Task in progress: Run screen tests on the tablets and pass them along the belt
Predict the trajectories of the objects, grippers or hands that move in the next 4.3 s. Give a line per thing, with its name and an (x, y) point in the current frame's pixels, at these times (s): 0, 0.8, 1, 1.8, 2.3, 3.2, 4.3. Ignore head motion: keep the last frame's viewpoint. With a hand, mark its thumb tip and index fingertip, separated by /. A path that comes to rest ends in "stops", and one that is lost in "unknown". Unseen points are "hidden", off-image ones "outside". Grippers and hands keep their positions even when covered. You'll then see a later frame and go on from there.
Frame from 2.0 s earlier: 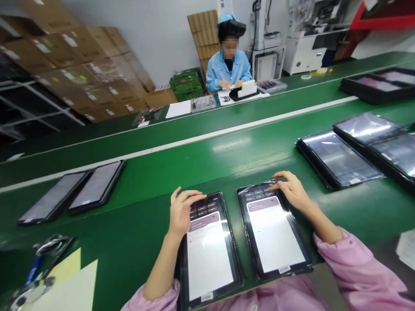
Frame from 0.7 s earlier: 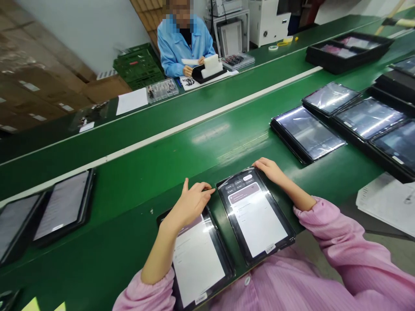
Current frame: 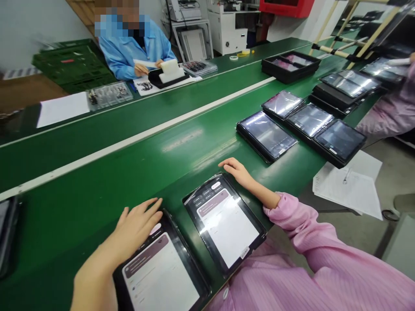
left hand: (156, 211)/(164, 201) (154, 244)/(158, 216) (155, 241)/(155, 204) (174, 263)/(165, 206) (182, 254)/(180, 226) (174, 223)/(177, 221) (153, 292)/(107, 277)
right hand: (222, 166)/(219, 168) (222, 188)/(216, 166) (222, 191)/(216, 165) (230, 213)/(211, 175) (236, 193)/(236, 188) (236, 191)/(232, 183) (232, 237)/(226, 239)

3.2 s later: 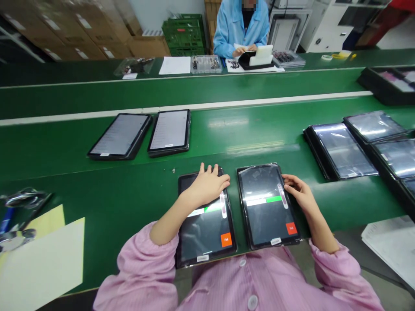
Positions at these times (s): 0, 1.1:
left hand: (227, 181)/(225, 182) (196, 219)/(178, 190)
right hand: (283, 185)/(280, 177) (270, 219)/(262, 218)

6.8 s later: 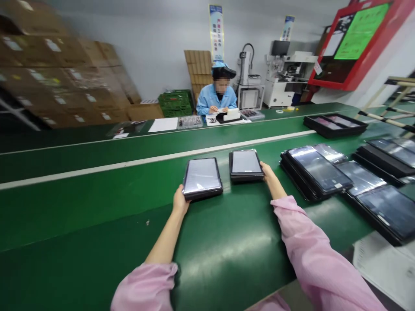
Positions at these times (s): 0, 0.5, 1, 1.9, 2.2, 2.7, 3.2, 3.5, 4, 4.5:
black tablet in plastic film: (202, 177) (177, 262) (175, 271) stops
black tablet in plastic film: (246, 164) (252, 232) (245, 245) stops
left hand: (183, 183)/(189, 181) (133, 293)/(143, 274) outside/(161, 285) outside/(150, 292) outside/(138, 290) outside/(149, 276) outside/(128, 273) (157, 277)/(159, 253) (189, 210)/(192, 215) (190, 216)/(191, 216)
right hand: (257, 159)/(251, 163) (271, 224)/(262, 224) (237, 286)/(230, 268) (243, 270)/(237, 255) (254, 257)/(253, 249) (254, 253)/(251, 242) (250, 254)/(247, 242) (245, 254)/(241, 243) (242, 193)/(239, 192) (242, 205)/(241, 197)

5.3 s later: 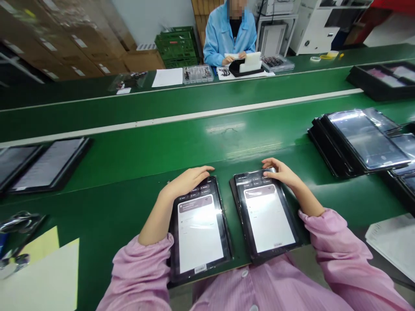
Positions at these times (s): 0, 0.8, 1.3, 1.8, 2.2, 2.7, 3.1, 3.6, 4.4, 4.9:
left hand: (210, 173)/(213, 173) (216, 172)/(219, 177) (223, 184)/(226, 185) (209, 182)/(211, 177) (206, 188)/(210, 178) (199, 169)/(201, 167) (213, 211)/(214, 178) (215, 203)/(217, 182) (219, 202)/(219, 195) (216, 190)/(218, 190)
right hand: (263, 173)/(262, 163) (269, 160)/(275, 171) (280, 152)/(267, 163) (263, 174)/(270, 162) (266, 181)/(265, 161) (271, 161)/(271, 155) (269, 189)/(272, 168) (272, 200)/(273, 171) (281, 191)/(279, 183) (281, 191)/(278, 181)

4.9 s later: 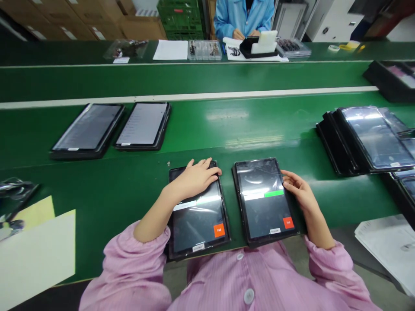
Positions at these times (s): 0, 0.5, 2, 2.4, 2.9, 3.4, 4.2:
left hand: (217, 175)/(218, 176) (208, 176)/(216, 172) (155, 164)/(159, 170) (122, 165)/(134, 180) (135, 168)/(127, 173) (137, 240)/(134, 243) (167, 232)/(156, 208)
right hand: (282, 182)/(280, 172) (283, 182)/(280, 172) (279, 151)/(269, 160) (293, 150)/(291, 153) (302, 147)/(302, 166) (306, 203)/(306, 217) (271, 250)/(259, 229)

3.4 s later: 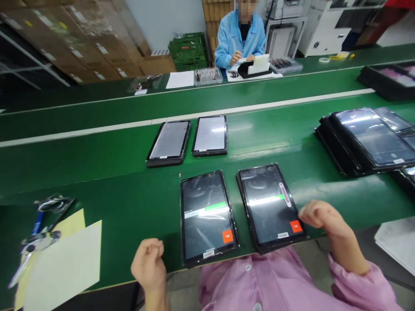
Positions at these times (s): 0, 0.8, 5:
left hand: (155, 246)/(151, 250) (180, 238)/(170, 216) (219, 128)/(217, 135)
right hand: (310, 203)/(313, 219) (280, 252)/(267, 233) (303, 133)/(302, 128)

